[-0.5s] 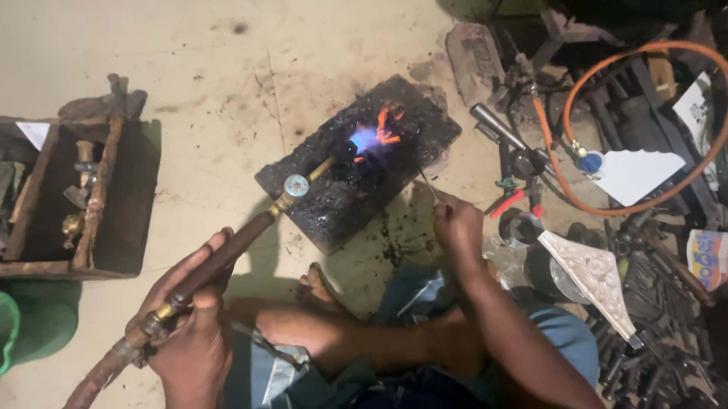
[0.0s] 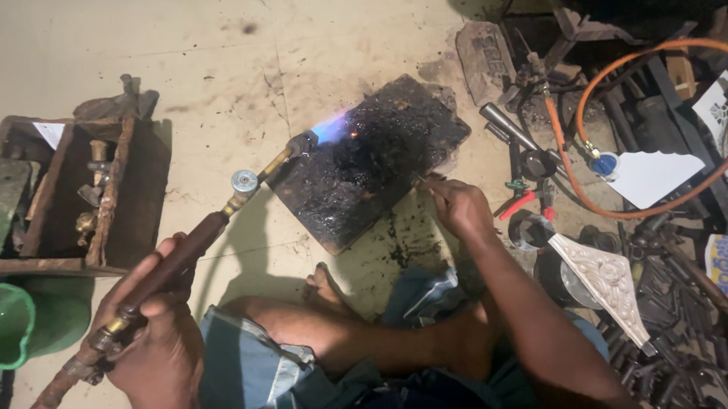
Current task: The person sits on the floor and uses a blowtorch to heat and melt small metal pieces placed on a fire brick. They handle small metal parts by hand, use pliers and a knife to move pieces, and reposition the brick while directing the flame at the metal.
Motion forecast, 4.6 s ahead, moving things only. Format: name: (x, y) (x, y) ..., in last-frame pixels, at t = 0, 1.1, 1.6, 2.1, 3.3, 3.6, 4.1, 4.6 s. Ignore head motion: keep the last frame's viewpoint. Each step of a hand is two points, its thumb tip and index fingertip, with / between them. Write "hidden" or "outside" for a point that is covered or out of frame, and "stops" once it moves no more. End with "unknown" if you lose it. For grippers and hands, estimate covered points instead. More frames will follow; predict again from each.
brass blowtorch with brown handle: (202, 234) (230, 242) (269, 230) (289, 227) (269, 233) (275, 249) (256, 229) (248, 231)
thin metal knife: (425, 182) (386, 219) (399, 227) (415, 221) (429, 203) (439, 211) (438, 197) (420, 197)
left hand: (155, 299)/(155, 266) (192, 303)/(184, 264) (235, 282)/(228, 245) (255, 275)/(247, 239) (232, 287)/(228, 249) (237, 304)/(230, 264) (227, 285)/(216, 251) (208, 293)/(200, 253)
right hand: (434, 193)/(429, 183) (391, 234)/(387, 226) (404, 236)/(402, 227) (419, 240)/(418, 230) (440, 226)/(432, 211) (463, 241)/(457, 227) (456, 223)/(450, 212) (427, 219)/(419, 206)

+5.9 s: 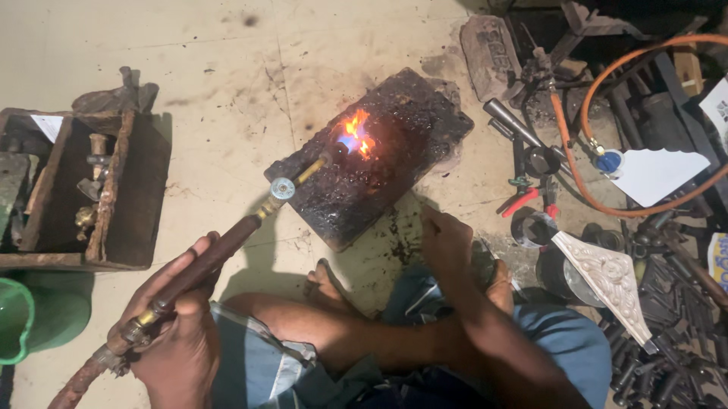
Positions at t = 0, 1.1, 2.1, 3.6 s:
brass blowtorch with brown handle: (235, 237) (243, 236) (263, 232) (256, 259)
thin metal knife: (420, 203) (432, 195) (420, 208) (418, 231)
left hand: (192, 298)/(190, 261) (193, 303)/(192, 263) (224, 288)/(219, 249) (216, 314)/(211, 277)
right hand: (425, 217)/(425, 207) (444, 219)/(441, 206) (430, 232)/(430, 220) (440, 267)/(436, 253)

